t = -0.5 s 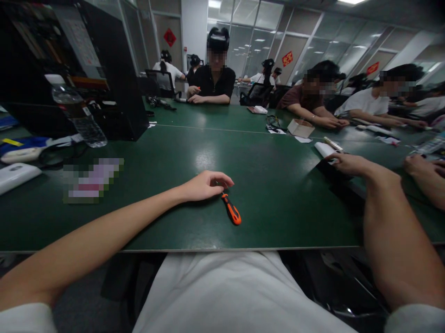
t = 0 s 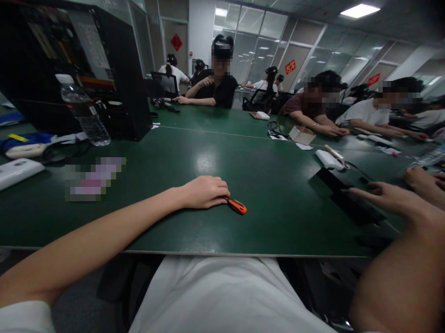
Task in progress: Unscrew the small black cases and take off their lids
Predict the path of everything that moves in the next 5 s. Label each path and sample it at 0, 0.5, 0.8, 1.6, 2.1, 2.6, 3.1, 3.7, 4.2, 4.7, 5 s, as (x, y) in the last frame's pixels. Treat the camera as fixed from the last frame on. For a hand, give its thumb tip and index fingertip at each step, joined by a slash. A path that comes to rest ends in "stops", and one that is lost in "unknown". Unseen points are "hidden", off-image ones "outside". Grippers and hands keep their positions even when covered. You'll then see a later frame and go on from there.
orange and black screwdriver: (234, 204) (238, 184) (236, 180) (275, 153) (263, 157) (265, 158) (265, 157) (258, 156) stops
small black case: (295, 194) (264, 191) (236, 187) (235, 192) stops
flat black case lid: hidden (265, 185) (237, 183) stops
left hand: (227, 203)/(230, 202) (232, 187)/(233, 185) (230, 184)/(229, 182) (225, 191)/(234, 185) (235, 192)/(240, 184) (235, 192)/(239, 185) (236, 192)/(240, 185) (236, 191)/(239, 184) (237, 197)/(238, 183) stops

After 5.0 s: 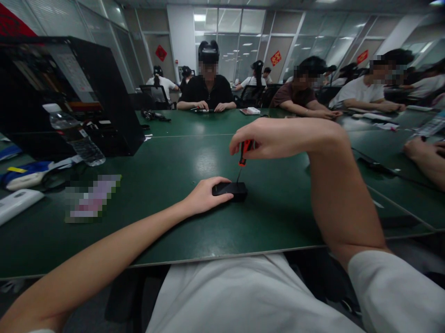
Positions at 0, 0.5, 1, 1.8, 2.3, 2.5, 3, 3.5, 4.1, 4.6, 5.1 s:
orange and black screwdriver: (243, 157) (243, 158) (242, 159) (235, 164) (231, 162) (228, 159) (231, 157) (225, 159) (224, 159) (230, 162) (274, 170)
small black case: (230, 192) (230, 194) (229, 193) (230, 193) (228, 190) (226, 186) (226, 183) (224, 184) (225, 187) stops
flat black case lid: (230, 188) (230, 189) (229, 188) (230, 189) (228, 186) (226, 181) (226, 179) (225, 180) (225, 182) stops
left hand: (233, 196)/(232, 184) (232, 196)/(232, 184) (231, 196)/(231, 184) (232, 197)/(231, 186) (230, 194)/(229, 182) (228, 188)/(227, 177) (227, 187)/(226, 176) (226, 187)/(226, 177) (226, 189)/(228, 179) (232, 186)/(229, 182) (235, 191)/(228, 184)
right hand: (245, 158)/(233, 160) (241, 160)/(233, 157) (243, 159)/(235, 161) (239, 165)/(229, 169) (228, 162)/(223, 165) (228, 158)/(217, 162) (227, 159)/(221, 158) (227, 161)/(215, 163) (223, 161)/(215, 163) (226, 163)/(233, 162) (269, 162)/(284, 172)

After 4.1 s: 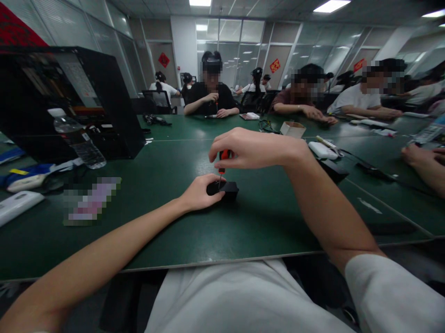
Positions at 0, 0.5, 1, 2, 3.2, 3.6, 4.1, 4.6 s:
orange and black screwdriver: (222, 163) (229, 166) (272, 174) (249, 187) (236, 183) (234, 184) (240, 177) (238, 180)
flat black case lid: (224, 186) (225, 187) (225, 188) (223, 189) (221, 187) (222, 189) (218, 178) (210, 170)
left hand: (225, 193)/(227, 183) (231, 189)/(228, 185) (233, 194)/(227, 187) (230, 199)/(228, 186) (218, 195)/(216, 183) (220, 196)/(218, 185) (217, 181)/(215, 178) (206, 171)/(208, 172)
right hand: (222, 165)/(213, 167) (224, 167)/(232, 166) (267, 167)/(282, 176) (244, 180)/(250, 188) (239, 188)/(234, 183) (237, 189)/(230, 186) (242, 181)/(239, 178) (241, 181)/(238, 180)

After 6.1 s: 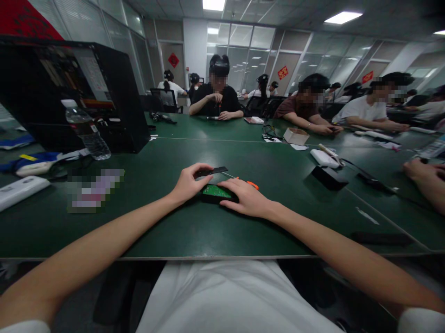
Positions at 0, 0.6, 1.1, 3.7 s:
small black case: (218, 194) (219, 195) (246, 185) hidden
left hand: (214, 176)/(214, 170) (205, 167)/(206, 166) (205, 169)/(206, 167) (226, 192)/(229, 195)
right hand: (221, 203)/(216, 187) (223, 206)/(216, 187) (249, 193)/(242, 179) unknown

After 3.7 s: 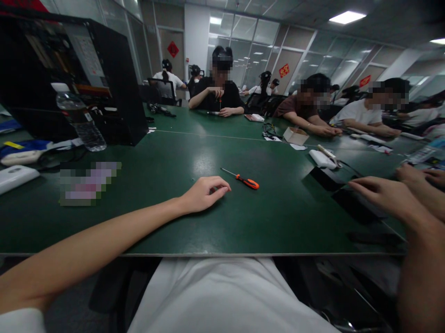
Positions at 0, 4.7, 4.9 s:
small black case: (327, 179) (213, 190) (213, 189)
left hand: (228, 189)/(231, 193) (161, 179)/(171, 165) (207, 200)/(217, 182)

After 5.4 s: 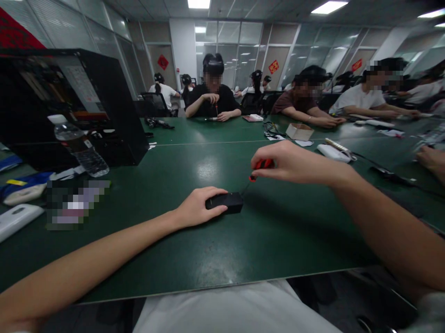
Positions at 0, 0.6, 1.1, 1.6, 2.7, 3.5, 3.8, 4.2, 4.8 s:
orange and black screwdriver: (257, 171) (240, 169) (238, 171) (239, 172) (232, 179) (227, 182) (229, 179) (225, 180) (255, 194)
right hand: (253, 176)/(254, 175) (234, 169)/(235, 168) (236, 171)/(234, 172) (241, 171)/(231, 178) (238, 178)/(229, 185) (229, 184)/(218, 190) (216, 191)/(211, 181) (224, 183)/(218, 183) (261, 200)/(258, 203)

